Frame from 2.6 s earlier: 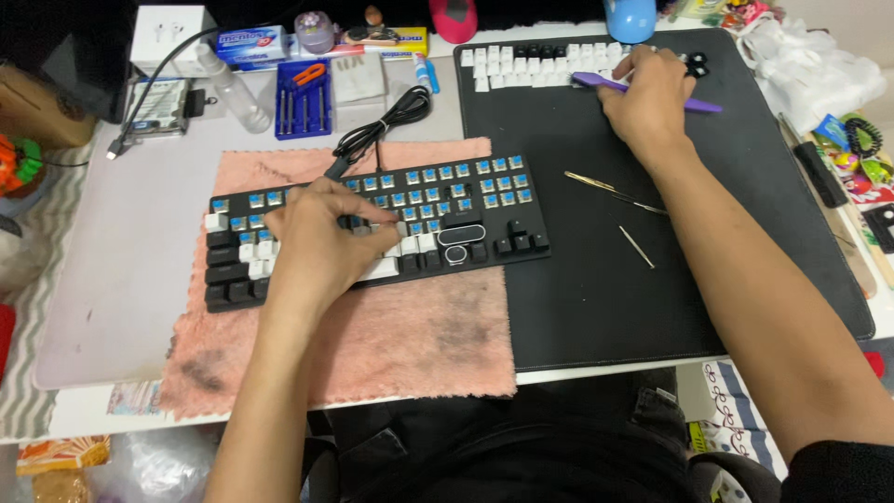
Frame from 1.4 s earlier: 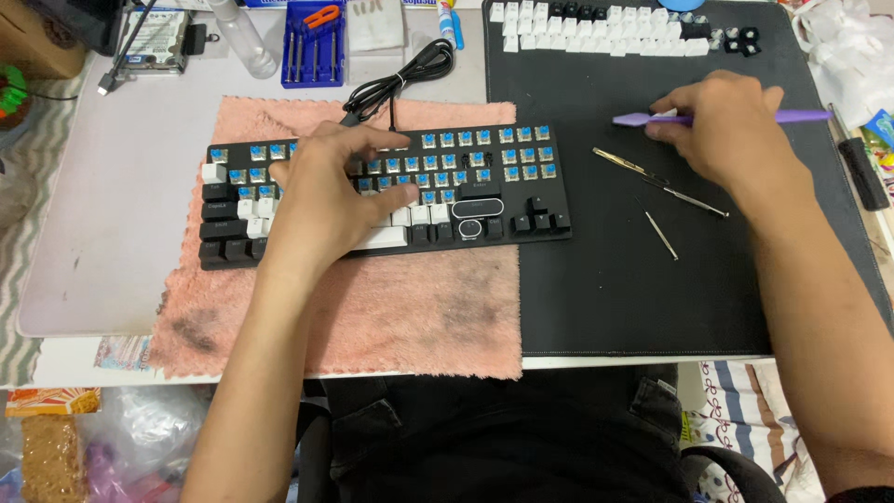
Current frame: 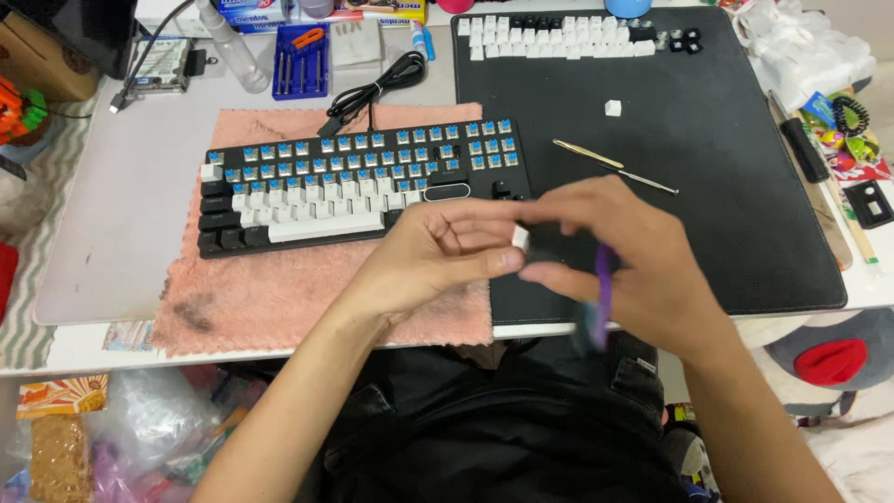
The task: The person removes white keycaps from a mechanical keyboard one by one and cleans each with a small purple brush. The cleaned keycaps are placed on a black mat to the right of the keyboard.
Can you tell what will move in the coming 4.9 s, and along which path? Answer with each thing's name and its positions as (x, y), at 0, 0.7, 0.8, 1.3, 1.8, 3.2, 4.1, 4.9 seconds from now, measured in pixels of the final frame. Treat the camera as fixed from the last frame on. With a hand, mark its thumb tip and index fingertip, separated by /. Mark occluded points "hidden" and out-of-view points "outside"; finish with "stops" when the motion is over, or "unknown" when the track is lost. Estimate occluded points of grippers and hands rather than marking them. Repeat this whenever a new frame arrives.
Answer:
purple toothbrush: (601, 291) (615, 214) (605, 223) (608, 226) (618, 217) (615, 209) (605, 215) (518, 260)
white keycap: (520, 239) (517, 222) (518, 217) (523, 222) (517, 224) (513, 208) (513, 213) (446, 255)
left hand: (517, 264)/(532, 216) (520, 245)/(522, 202) (513, 239)/(519, 184) (518, 241)/(524, 186) (520, 245)/(522, 180) (512, 225)/(514, 188) (512, 229)/(515, 191) (439, 260)/(466, 212)
right hand: (524, 281)/(524, 218) (575, 207)/(579, 209) (556, 226)/(566, 229) (553, 231)/(558, 233) (565, 217)/(571, 221) (574, 198)/(577, 209) (564, 213)/(567, 194) (460, 257)/(449, 265)

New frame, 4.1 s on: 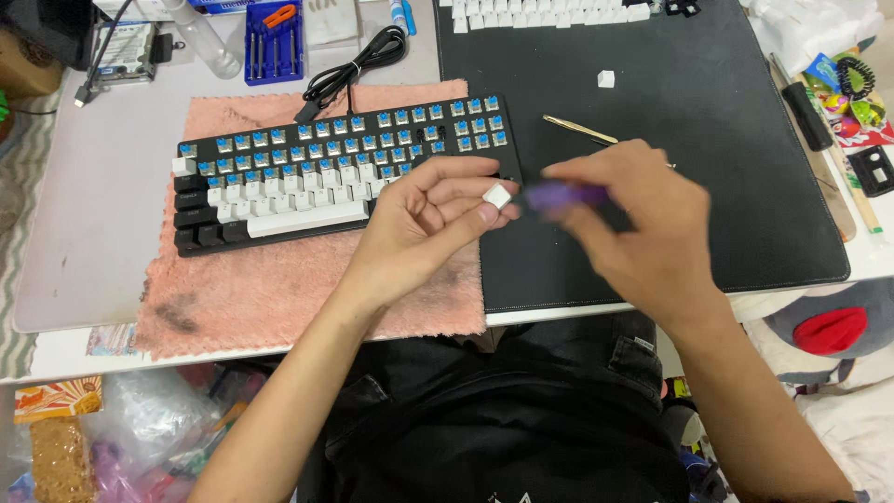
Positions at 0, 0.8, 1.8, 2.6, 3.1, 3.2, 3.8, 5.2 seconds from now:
purple toothbrush: (594, 196) (504, 247) (421, 166) (661, 81) (651, 87) (625, 98) (566, 173) (546, 202)
white keycap: (496, 197) (422, 245) (342, 177) hidden hidden hidden hidden (378, 163)
white keycap: (606, 78) (606, 78) (606, 78) (606, 78) (602, 81) (582, 87) (469, 166) (470, 209)
left hand: (495, 215)/(497, 173) (421, 250)/(448, 197) (362, 203)/(362, 166) (401, 217)/(383, 167) (407, 214)/(378, 175) (405, 211)/(372, 178) (431, 229)/(420, 166) (479, 232)/(463, 203)
right hand: (550, 195)/(552, 175) (443, 246)/(431, 255) (363, 186)/(385, 179) (620, 86)/(608, 47) (601, 92)/(600, 71) (588, 90)/(583, 72) (472, 174)/(474, 157) (532, 206)/(500, 168)

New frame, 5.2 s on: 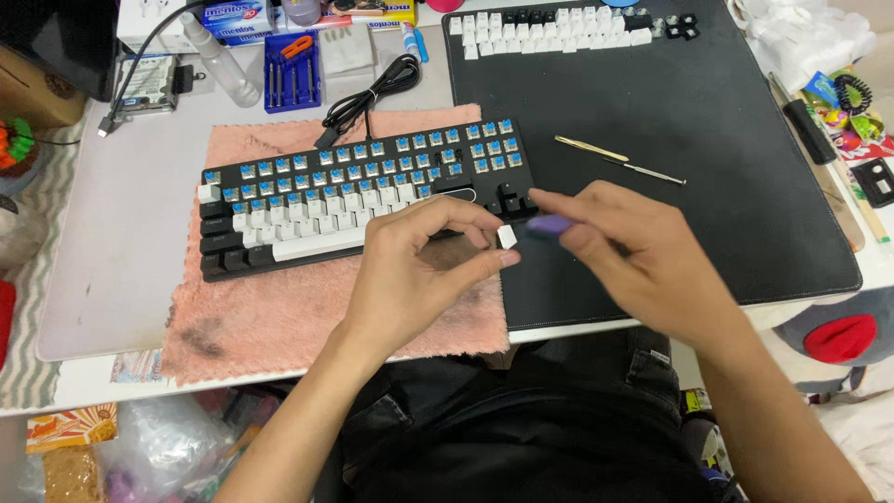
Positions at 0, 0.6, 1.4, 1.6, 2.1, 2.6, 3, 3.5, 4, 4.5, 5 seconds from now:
purple toothbrush: (580, 228) (567, 225) (571, 222) (566, 232) (566, 230) (578, 220) (599, 211) (598, 207) (600, 206) (620, 191) (680, 159)
white keycap: (506, 236) (512, 241) (516, 242) (516, 248) (505, 236) (494, 226) (504, 234) (502, 230) (502, 221) (510, 227) (405, 175)
left hand: (517, 258)/(501, 231) (519, 257)/(502, 234) (525, 259)/(504, 233) (531, 267)/(514, 232) (519, 259)/(496, 233) (509, 251)/(490, 218) (521, 258)/(497, 230) (514, 247)/(500, 215) (511, 238)/(509, 199) (519, 246)/(513, 199) (414, 184)/(412, 162)
right hand: (567, 232)/(532, 195) (546, 229)/(539, 203) (549, 223)/(542, 204) (547, 236)/(535, 213) (537, 235)/(532, 213) (546, 221)/(540, 201) (548, 219)/(570, 196) (539, 220)/(565, 215) (539, 213)/(563, 210) (563, 193)/(586, 190) (645, 146)/(664, 145)

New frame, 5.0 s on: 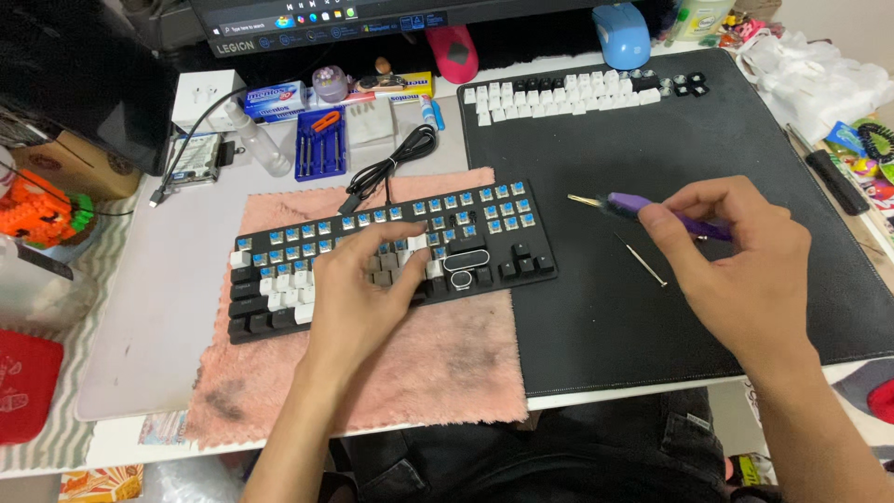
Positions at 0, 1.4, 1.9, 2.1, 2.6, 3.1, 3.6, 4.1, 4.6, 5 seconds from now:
purple toothbrush: (687, 224) (589, 132) (529, 108) (525, 108) (521, 115) (592, 249) (611, 298) (594, 320) (572, 319) (578, 321)
white keycap: (418, 242) (438, 249) stops
white keycap: hidden hidden hidden hidden (495, 132) (561, 263) (553, 309) (527, 331) (499, 330) (507, 338)
white keycap: hidden hidden hidden hidden hidden (578, 257) (578, 264) (577, 272) (576, 281) (576, 281)
left hand: (425, 252)/(423, 232) (447, 265)/(442, 264) (452, 276)/(433, 257) (448, 274)/(430, 261) (447, 277)/(432, 262) (472, 295)/(467, 268) (546, 330)/(561, 307) (531, 355)/(530, 323) (500, 341)/(495, 319) (504, 340)/(513, 326)
right hand: (650, 211)/(670, 210) (563, 158)/(574, 147) (491, 120)/(485, 106) (485, 122)/(484, 109) (501, 135)/(514, 129) (567, 264)/(570, 257) (562, 316)/(560, 295) (553, 351)/(532, 295) (561, 325)/(556, 307) (545, 321)/(538, 315)

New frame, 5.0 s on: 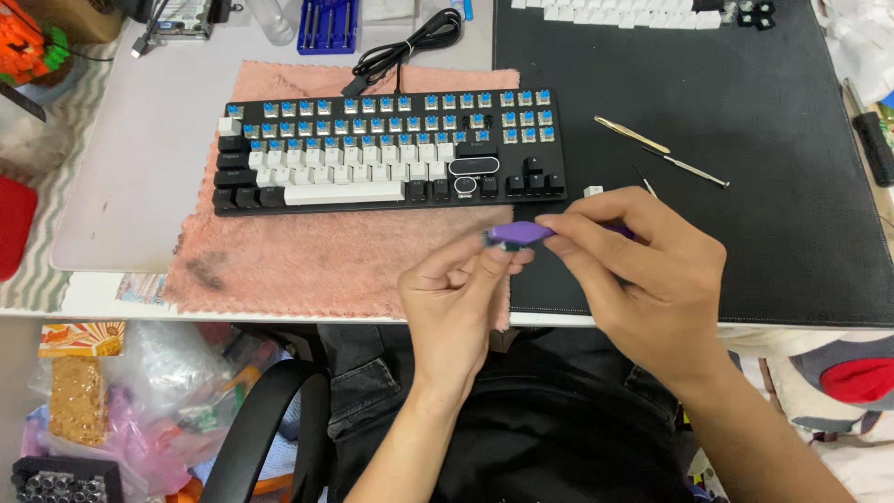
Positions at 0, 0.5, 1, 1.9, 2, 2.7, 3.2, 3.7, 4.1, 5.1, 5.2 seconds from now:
purple toothbrush: (587, 231) (606, 221) (602, 217) (589, 226) (597, 216) (581, 200) (632, 175) (664, 166) (647, 166) (665, 165) (646, 177)
white keycap: (506, 245) (499, 231) (497, 234) (495, 231) (496, 242) (527, 266) (544, 261) (285, 118) (221, 121) hidden hidden
left hand: (503, 243)/(515, 233) (504, 249)/(487, 229) (498, 249)/(446, 206) (496, 251)/(443, 198) (496, 252)/(438, 198) (497, 219)/(496, 196) (546, 271)/(551, 230) (293, 128)/(285, 109) (238, 133)/(185, 68) (252, 145)/(253, 147) (254, 148)/(256, 144)
right hand: (551, 227)/(546, 218) (558, 217)/(554, 213) (554, 215)/(545, 209) (542, 231)/(531, 227) (549, 215)/(540, 209) (558, 198)/(549, 194) (624, 168)/(617, 162) (649, 156)/(644, 151) (636, 162)/(629, 152) (635, 167)/(640, 142) (609, 192)/(614, 152)

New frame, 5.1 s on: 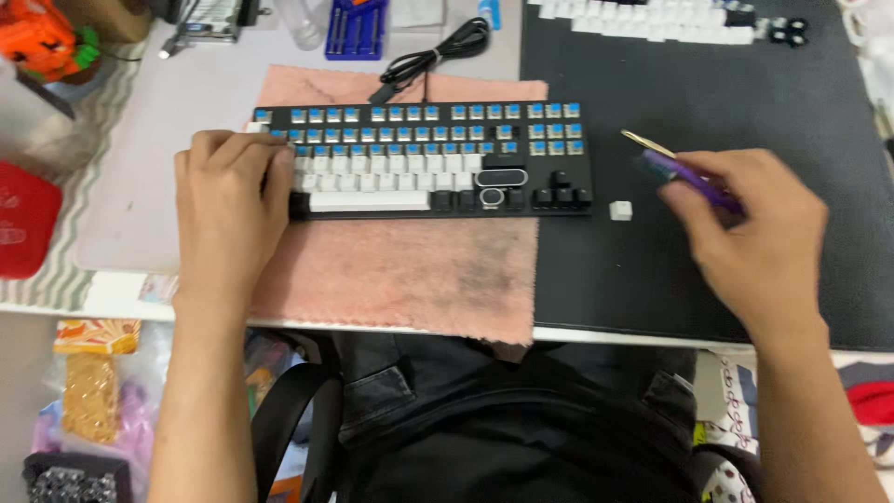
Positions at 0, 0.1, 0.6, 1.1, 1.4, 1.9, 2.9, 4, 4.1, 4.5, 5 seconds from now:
purple toothbrush: (703, 186) (682, 198) (670, 285) (636, 303) (640, 254) (628, 259) (617, 256) (630, 244) (634, 240) (643, 236) (649, 237)
white keycap: (620, 211) (620, 211) (590, 244) (541, 268) (528, 253) (528, 258) (525, 255) (520, 259) (496, 234) (290, 142) (295, 147)
left hand: (285, 153)/(285, 155) (287, 156)/(288, 152) (535, 265)/(544, 231) (542, 293)/(551, 254) (524, 268)/(528, 238) (530, 275)/(523, 251) (525, 277)/(500, 206) (517, 271)/(495, 192) (498, 248)/(493, 200) (289, 138)/(292, 130) (287, 144)/(298, 136)
right hand: (671, 186)/(678, 162) (643, 211)/(650, 171) (600, 259)/(624, 246) (558, 330)/(582, 269) (624, 262)/(635, 248) (591, 259)/(605, 256) (569, 262)/(585, 263) (581, 248)/(590, 245) (598, 240)/(605, 239) (607, 236)/(616, 236) (597, 239)/(603, 241)

